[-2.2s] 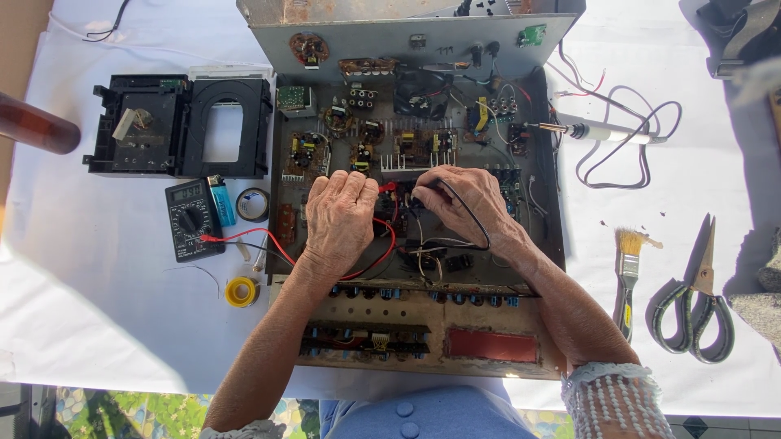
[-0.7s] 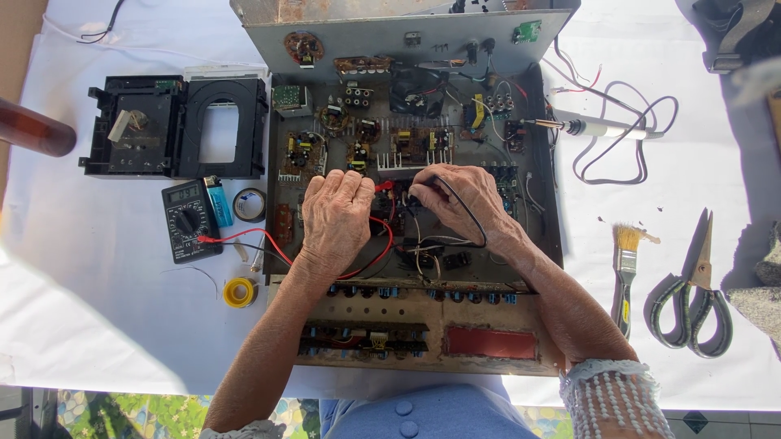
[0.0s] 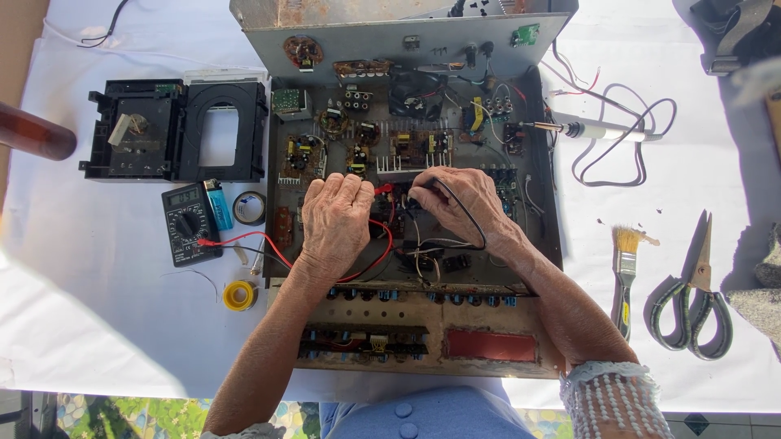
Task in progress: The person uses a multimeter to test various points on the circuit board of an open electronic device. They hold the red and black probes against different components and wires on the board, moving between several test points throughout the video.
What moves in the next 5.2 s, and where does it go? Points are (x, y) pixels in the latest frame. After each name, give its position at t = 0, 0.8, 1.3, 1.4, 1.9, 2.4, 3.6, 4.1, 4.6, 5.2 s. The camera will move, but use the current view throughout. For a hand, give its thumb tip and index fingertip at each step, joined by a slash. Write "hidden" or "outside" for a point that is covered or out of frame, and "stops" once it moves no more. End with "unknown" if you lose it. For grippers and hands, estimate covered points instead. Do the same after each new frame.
red multimeter probe: (381, 189) (381, 189) (381, 190) (381, 189) (381, 189) (381, 189) (381, 189) (357, 173) (166, 167) (303, 118)
black multimeter probe: (425, 185) (425, 186) (424, 185) (424, 185) (425, 185) (425, 185) (424, 184) (461, 177) (484, 133) (406, 9)
left hand: (373, 193)/(366, 191) (375, 195)/(367, 190) (372, 194)/(366, 191) (372, 194)/(367, 190) (370, 195)/(366, 191) (372, 196)/(366, 192) (375, 196)/(366, 191) (342, 177)/(342, 173) (136, 184)/(140, 184) (281, 114)/(285, 120)
right hand: (412, 187)/(412, 188) (413, 188)/(412, 189) (413, 188)/(411, 189) (413, 188)/(413, 188) (413, 188)/(412, 189) (413, 187)/(412, 187) (414, 189)/(411, 189) (458, 178)/(455, 174) (490, 156)/(488, 149) (433, 13)/outside

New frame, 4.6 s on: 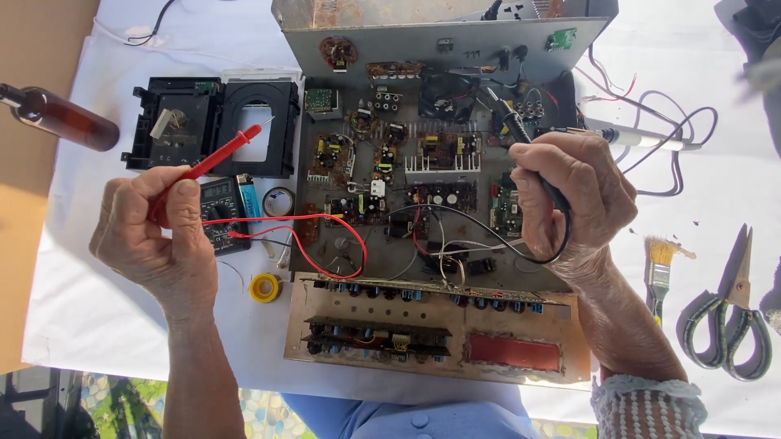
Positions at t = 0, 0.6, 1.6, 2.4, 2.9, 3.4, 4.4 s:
red multimeter probe: (210, 161) (339, 119) (416, 99) (418, 95) (423, 100) stops
black multimeter probe: (522, 139) (455, 15) (485, 71) (482, 69) (474, 77) (478, 75) (509, 62)
left hand: (182, 176)/(186, 177) (318, 115)/(323, 120) (398, 91)/(401, 100) (402, 87)/(404, 93) (414, 95)/(408, 99) (412, 94)/(406, 99) (408, 97)/(405, 96)
right hand: (528, 161)/(525, 155) (483, 19)/outside (477, 62)/(477, 70) (473, 70)/(475, 77) (464, 80)/(469, 84) (470, 77)/(473, 81) (502, 50)/(504, 59)

